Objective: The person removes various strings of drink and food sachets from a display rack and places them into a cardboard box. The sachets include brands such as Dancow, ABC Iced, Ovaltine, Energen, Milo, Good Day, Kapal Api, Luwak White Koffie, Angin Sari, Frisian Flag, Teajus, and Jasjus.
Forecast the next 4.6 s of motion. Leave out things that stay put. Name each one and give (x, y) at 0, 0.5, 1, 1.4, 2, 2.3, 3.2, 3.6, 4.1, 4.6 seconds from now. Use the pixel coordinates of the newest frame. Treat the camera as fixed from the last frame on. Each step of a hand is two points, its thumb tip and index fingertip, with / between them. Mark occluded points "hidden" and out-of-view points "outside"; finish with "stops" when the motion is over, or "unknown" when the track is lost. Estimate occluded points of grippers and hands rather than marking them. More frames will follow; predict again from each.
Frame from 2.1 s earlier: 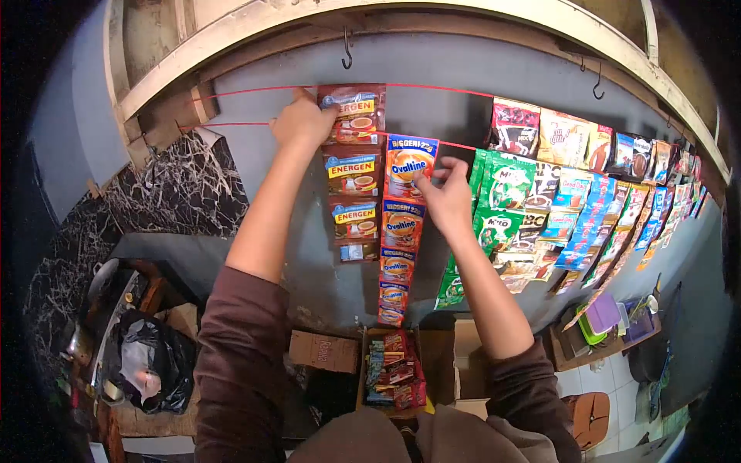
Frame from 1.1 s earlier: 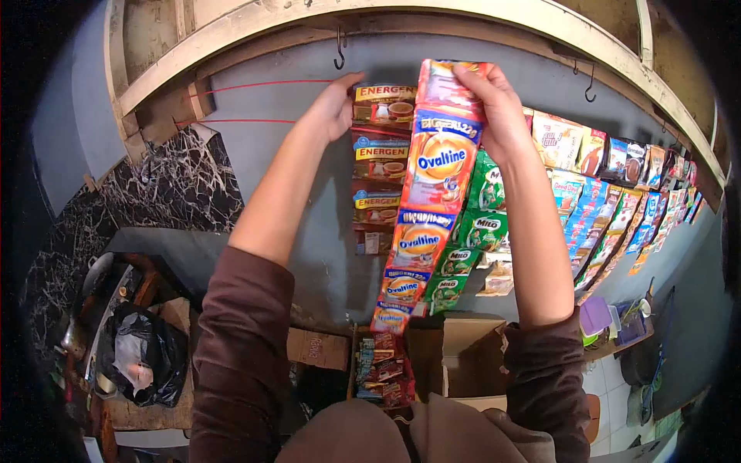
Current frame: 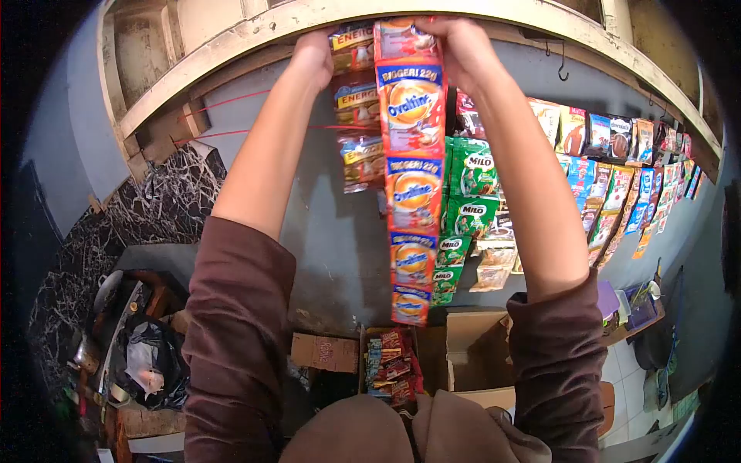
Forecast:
brown Energen sachet strip: (357, 106) (355, 151) (367, 121) (370, 106) (379, 139) (378, 142) (336, 218) (385, 244) (402, 211) (372, 218)
orange Ovaltine sachet strip: (413, 179) (417, 242) (441, 211) (447, 175) (417, 255) (438, 257) (481, 223) (447, 291) (436, 298) (453, 292)
left hand: (338, 27)/(356, 31) (326, 128)/(343, 134) (360, 49)/(366, 57) (342, 53)/(347, 41) (361, 80)/(380, 95) (372, 87)/(381, 94) (264, 256)/(276, 198) (355, 334)/(358, 328) (386, 186)/(380, 177) (338, 119)/(342, 106)
right hand: (417, 26)/(421, 23) (445, 180)/(425, 178) (426, 96)/(419, 98) (472, 73)/(467, 56) (426, 186)/(410, 197) (437, 190)/(420, 196) (508, 178)/(508, 142) (464, 262)/(469, 235) (460, 264)/(465, 241) (470, 254)/(480, 228)

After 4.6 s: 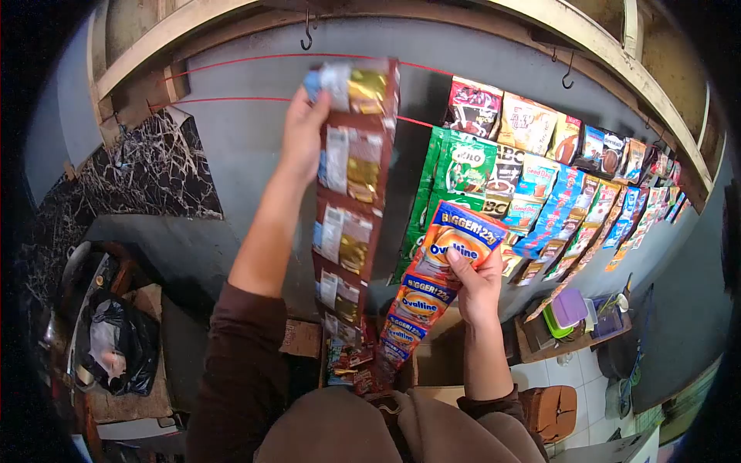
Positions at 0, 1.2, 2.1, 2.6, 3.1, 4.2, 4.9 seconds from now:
brown Energen sachet strip: (350, 203) (292, 306) (251, 292) (295, 270) (305, 272) (339, 359) (338, 347)
orange Ovaltine sachet strip: (431, 289) hidden (350, 260) (361, 230) (356, 234) (359, 347) (366, 343)
left hand: (326, 92)/(332, 79) (267, 334)/(290, 324) (242, 269)/(240, 268) (272, 228)/(272, 228) (289, 232)/(287, 230) (340, 348)/(332, 352) (349, 367)/(342, 351)
right hand: (452, 251)/(464, 225) (298, 336)/(291, 308) (361, 202)/(357, 200) (362, 84)/(358, 86) (376, 79)/(371, 75) (356, 366)/(372, 352) (352, 357)/(368, 337)

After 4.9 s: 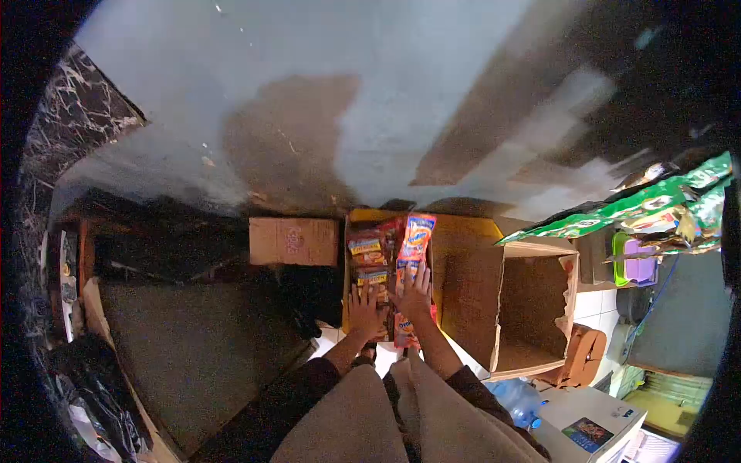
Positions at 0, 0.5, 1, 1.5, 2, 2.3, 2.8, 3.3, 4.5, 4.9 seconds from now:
brown Energen sachet strip: (369, 278) (375, 299) (375, 299) (375, 299) (375, 299) (375, 299) (375, 299) (375, 299) (375, 299) hidden
orange Ovaltine sachet strip: (411, 272) (416, 233) stops
long green Milo sachet strip: (591, 218) (591, 218) (598, 140) (698, 125) hidden hidden hidden hidden (375, 275) (371, 277)
short green Milo sachet strip: (693, 144) (693, 144) (694, 96) hidden hidden hidden hidden hidden (415, 279) (415, 278)
left hand: (387, 307)/(375, 284) (368, 284)/(378, 264) unknown
right hand: (390, 291)/(413, 262) (459, 347)/(457, 305) unknown

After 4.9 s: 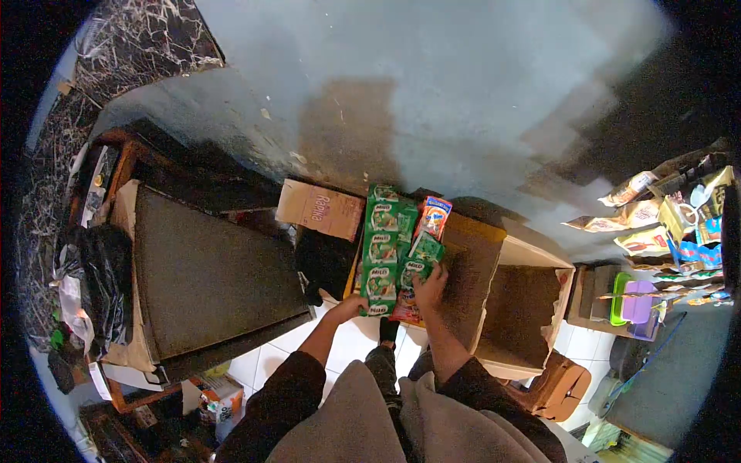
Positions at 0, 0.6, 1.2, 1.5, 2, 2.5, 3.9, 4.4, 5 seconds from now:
ABC Kopi Susu sachet strip: (677, 220) (677, 220) (677, 220) (677, 220) (707, 171) hidden (514, 291) (486, 289) hidden
light blue Good Day sachet strip: hidden hidden hidden hidden hidden hidden (541, 323) (510, 294) hidden
left hand: (367, 311)/(367, 308) (390, 282)/(383, 260) (376, 272)/(381, 261) (716, 214)/(716, 159) unknown
right hand: (413, 276)/(434, 263) (396, 282)/(416, 258) (466, 302)/(467, 259) unknown

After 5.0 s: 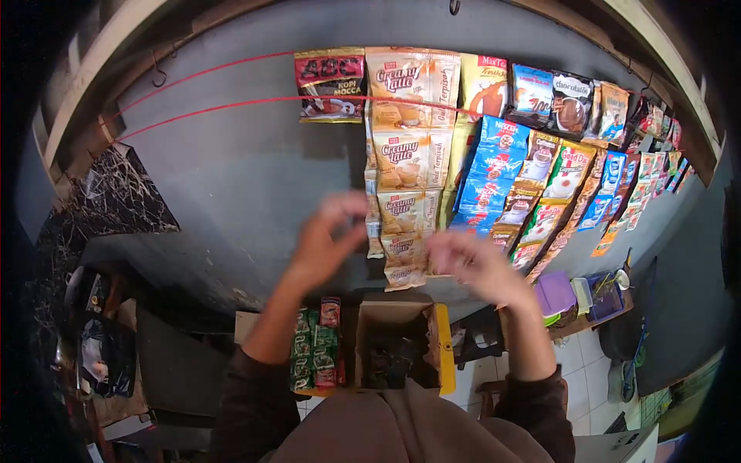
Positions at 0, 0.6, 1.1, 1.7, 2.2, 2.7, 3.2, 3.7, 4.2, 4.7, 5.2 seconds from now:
red and black ABC Kopi Mocca sachets: (330, 86) (336, 83) (304, 56) (278, 43) (253, 52) (249, 48) (205, 38) (201, 67) (202, 151) (297, 214) (339, 196)
beige Creamy Latte sachet strip: (408, 164) (406, 166) (381, 169) (374, 129) (382, 123) (380, 136) (362, 174) (367, 143) (367, 156) (368, 157) (374, 141)
left hand: (363, 234)/(364, 215) (313, 69)/(283, 66) (273, 33)/(279, 32) (242, 30)/(233, 21) (219, 38)/(222, 27) (216, 40)/(219, 26) (164, 48)/(154, 35) (156, 78)/(148, 62) (155, 169)/(145, 144) (278, 209)/(285, 191) (359, 185)/(344, 174)
right hand: (441, 263)/(431, 246) (415, 79)/(454, 90) (393, 86)/(411, 92) (364, 41)/(369, 29) outside (386, 10)/outside (377, 94)/(394, 92) outside outside (352, 41)/(364, 49) (351, 27)/(356, 40)

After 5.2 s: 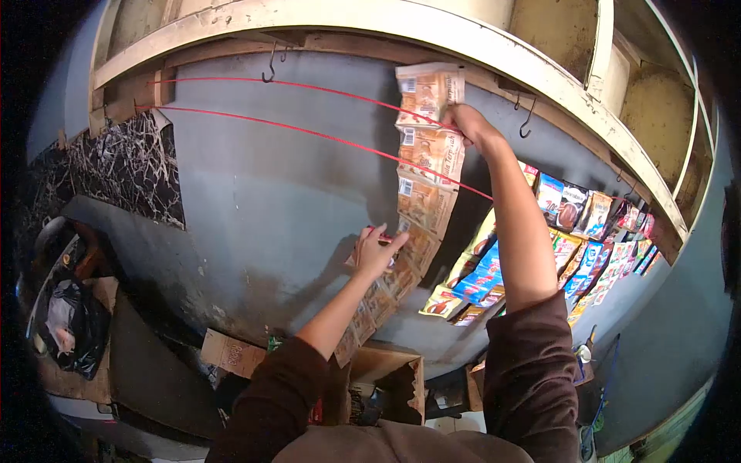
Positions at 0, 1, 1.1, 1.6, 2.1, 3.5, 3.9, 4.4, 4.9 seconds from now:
red and black ABC Kopi Mocca sachets: (373, 245) (382, 295) (386, 285) (407, 278) (405, 355) hidden hidden hidden hidden
beige Creamy Latte sachet strip: (421, 208) (407, 302) (406, 298) (446, 300) (437, 341) hidden hidden hidden hidden
yellow MaxTea sachet strip: (469, 252) (469, 252) (469, 252) (469, 252) (469, 252) (469, 252) (497, 238) (481, 217) (460, 184)
blue and black drink sachets: (549, 198) (549, 198) (549, 198) (549, 198) (549, 198) (549, 198) (546, 196) (549, 180) (578, 169)
left hand: (402, 241)/(387, 229) (405, 270)/(398, 268) (414, 255)/(411, 253) (404, 244)/(407, 225) (399, 352)/(400, 350) (518, 189)/(510, 173) (514, 192)/(493, 182) (496, 144)/(486, 149) (455, 105)/(446, 94)
right hand: (445, 116)/(443, 127) (407, 312)/(416, 296) (420, 293)/(419, 286) (501, 246)/(501, 235) (444, 346)/(442, 341) (563, 215)/(566, 213) (537, 196)/(553, 201) (550, 168)/(552, 168) (565, 171)/(562, 163)

